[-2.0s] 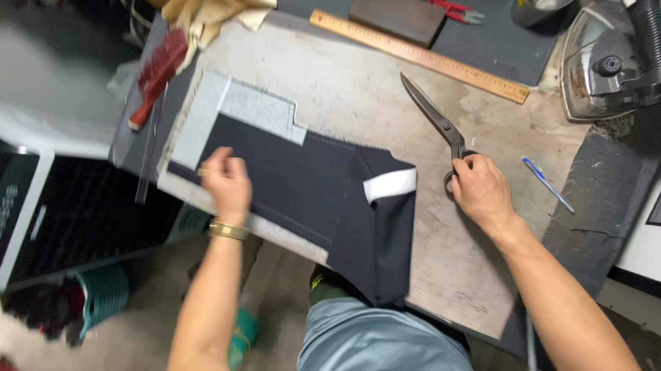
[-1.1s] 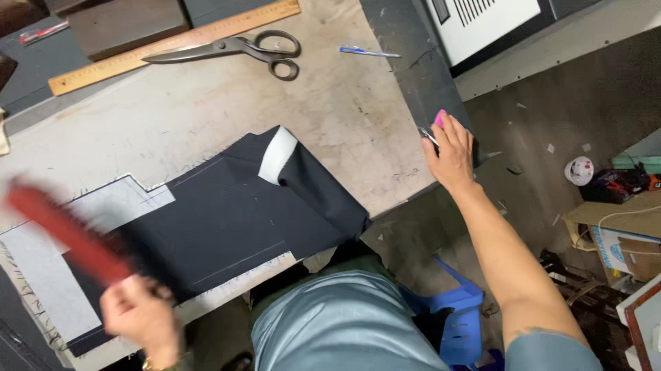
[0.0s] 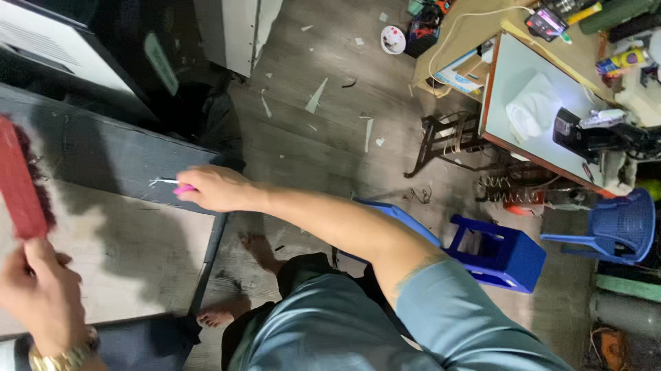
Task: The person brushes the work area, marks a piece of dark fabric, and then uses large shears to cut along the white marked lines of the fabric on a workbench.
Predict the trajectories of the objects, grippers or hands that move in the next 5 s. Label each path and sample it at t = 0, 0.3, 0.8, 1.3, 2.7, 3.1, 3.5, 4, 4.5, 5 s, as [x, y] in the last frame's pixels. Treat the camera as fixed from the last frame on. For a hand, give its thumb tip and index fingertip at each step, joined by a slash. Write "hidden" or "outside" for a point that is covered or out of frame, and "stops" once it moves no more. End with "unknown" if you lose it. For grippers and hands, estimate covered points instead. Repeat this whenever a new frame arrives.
red hand brush: [23, 185] [137, 183] [115, 236] [162, 324] outside stops
pink triangular tailor's chalk: [184, 191] [278, 142] [213, 82] [92, 187] [133, 180] stops
left hand: [39, 243]/[71, 260] [104, 240]/[119, 258] [124, 297]/[141, 306] [159, 366]/[163, 362] outside outside outside outside outside outside
right hand: [180, 194]/[192, 193] [267, 150]/[268, 152] [201, 91]/[203, 90] [84, 203]/[87, 192] [2, 299]/[6, 285] [2, 299]/[5, 286] [5, 300]/[9, 287] [8, 299]/[10, 288] [8, 299]/[10, 289] [9, 310]/[2, 300]

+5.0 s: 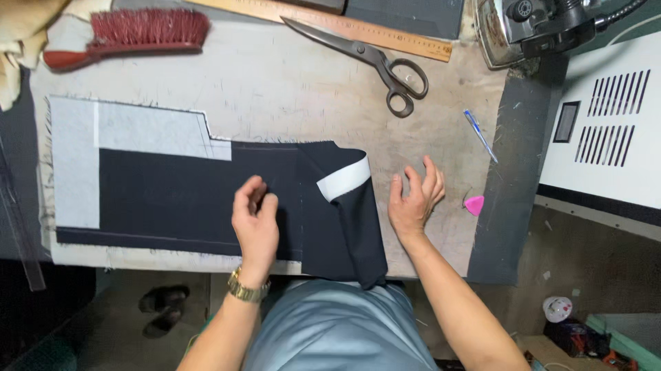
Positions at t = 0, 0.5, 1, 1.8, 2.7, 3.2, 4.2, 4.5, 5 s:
large metal shears: [368, 54] [368, 54] [368, 54] [368, 54] [368, 54] [408, 131] [487, 282] [489, 274] [479, 274]
dark fabric panel with white interfacing: [219, 194] [219, 194] [258, 210] [264, 206] [273, 213] [284, 230] [399, 252] stops
left hand: [274, 199]/[261, 181] [328, 237]/[308, 223] [391, 228]/[380, 207] [331, 250]/[309, 238] [334, 247]/[325, 239] [336, 256]/[330, 246] [452, 244]/[449, 228] [451, 236]/[453, 233] [450, 235]/[453, 235]
right hand: [397, 180]/[405, 175] [384, 229]/[387, 222] [453, 222]/[455, 218] [439, 260]/[434, 257] [455, 148]/[448, 142] unknown

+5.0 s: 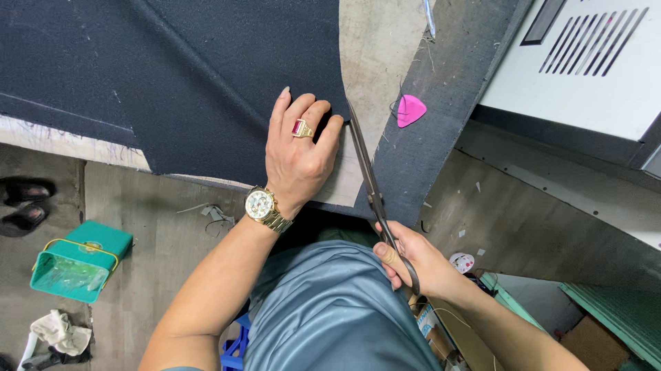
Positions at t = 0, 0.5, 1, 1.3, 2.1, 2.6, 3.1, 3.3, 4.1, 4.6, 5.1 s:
large metal shears: [374, 196] [373, 196] [372, 192] [367, 189] [365, 190] [360, 184] [388, 167] [408, 138] [462, 0] stops
dark fabric panel with white interfacing: [145, 70] [145, 70] [145, 70] [145, 70] [145, 70] [145, 70] [145, 70] [145, 70] [73, 12] [46, 1] [13, 3]
left hand: [336, 120]/[339, 118] [336, 119]/[340, 118] [337, 118]/[340, 117] [336, 118]/[340, 117] [337, 119]/[342, 117] [336, 120]/[341, 116] [341, 121]/[340, 115] [349, 123]/[347, 116] [167, 127]/[107, 92] [229, 30]/outside [271, 75]/[271, 47]
right hand: [375, 247]/[368, 235] [374, 246]/[369, 238] [371, 239]/[367, 233] [362, 234]/[361, 228] [358, 236]/[358, 232] [350, 231]/[351, 223] [369, 212]/[364, 206] [388, 193]/[386, 185] [428, 95]/[434, 82] [397, 116]/[402, 112] [376, 186]/[368, 167]

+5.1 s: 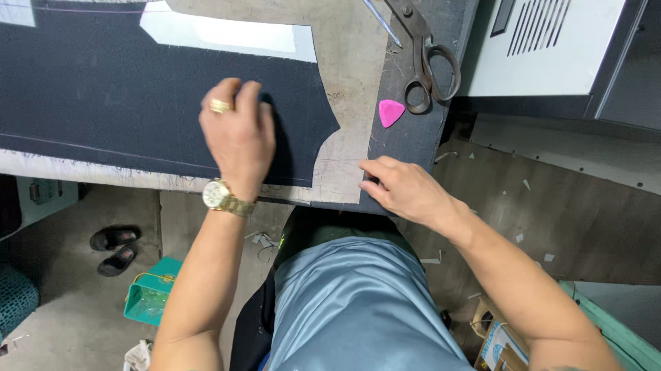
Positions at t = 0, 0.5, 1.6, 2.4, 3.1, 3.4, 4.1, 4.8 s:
large metal shears: [413, 23] [413, 23] [406, 15] [408, 35] [296, 26] [285, 14] stops
left hand: [268, 109]/[261, 88] [270, 117]/[266, 100] outside [89, 49]/[86, 38] [136, 27]/[133, 14] [139, 28]/[134, 16] stops
right hand: [367, 182]/[358, 168] [319, 140]/[316, 130] [394, 68]/[394, 51] [398, 80]/[410, 56] [306, 35]/[317, 46] [292, 23]/[303, 32] [287, 27]/[295, 28] [284, 30]/[300, 24]

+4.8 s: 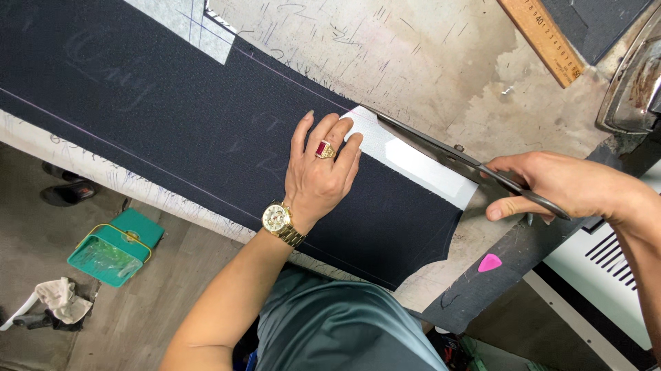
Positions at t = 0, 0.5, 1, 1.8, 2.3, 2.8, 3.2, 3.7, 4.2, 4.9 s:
large metal shears: [460, 157] [451, 150] [439, 149] [430, 145] [422, 140] [427, 143] [425, 143] [422, 141] [410, 135] [413, 139]
left hand: [356, 145]/[358, 135] [353, 142]/[355, 134] [351, 141]/[353, 134] [348, 143]/[352, 136] [344, 142]/[349, 135] stops
right hand: [484, 215]/[486, 197] [481, 212]/[473, 195] [461, 209]/[471, 185] [453, 208]/[455, 182] [440, 205]/[448, 178] [448, 208]/[446, 175] [446, 208]/[455, 184] [444, 207]/[444, 181] [426, 202]/[432, 160] [434, 204]/[434, 174]

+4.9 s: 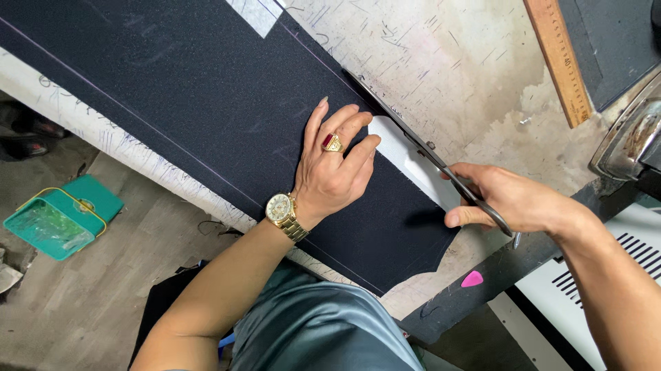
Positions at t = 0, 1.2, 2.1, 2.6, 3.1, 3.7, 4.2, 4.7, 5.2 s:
large metal shears: [429, 154] [513, 131] [534, 171] [505, 147] [479, 147] [472, 140] [442, 154] [428, 170] [410, 148]
dark fabric panel with white interfacing: [232, 113] [232, 113] [232, 113] [232, 113] [232, 113] [220, 110] [205, 104] [201, 102] [201, 101]
brown rectangular weight block: hidden outside outside [73, 25] [58, 38] stops
left hand: [370, 145]/[376, 139] [314, 98]/[314, 96] outside [101, 88]/outside [351, 157]/[356, 146] [358, 157]/[365, 147] [376, 175]/[382, 173] [359, 172]/[377, 170] [359, 175]/[377, 168]
right hand: [442, 220]/[441, 191] [485, 192]/[491, 173] [481, 208]/[512, 199] [471, 191]/[508, 172] [454, 197]/[489, 175] [439, 203]/[463, 171] [434, 222]/[439, 187] [449, 225]/[444, 226] [426, 206]/[429, 204]

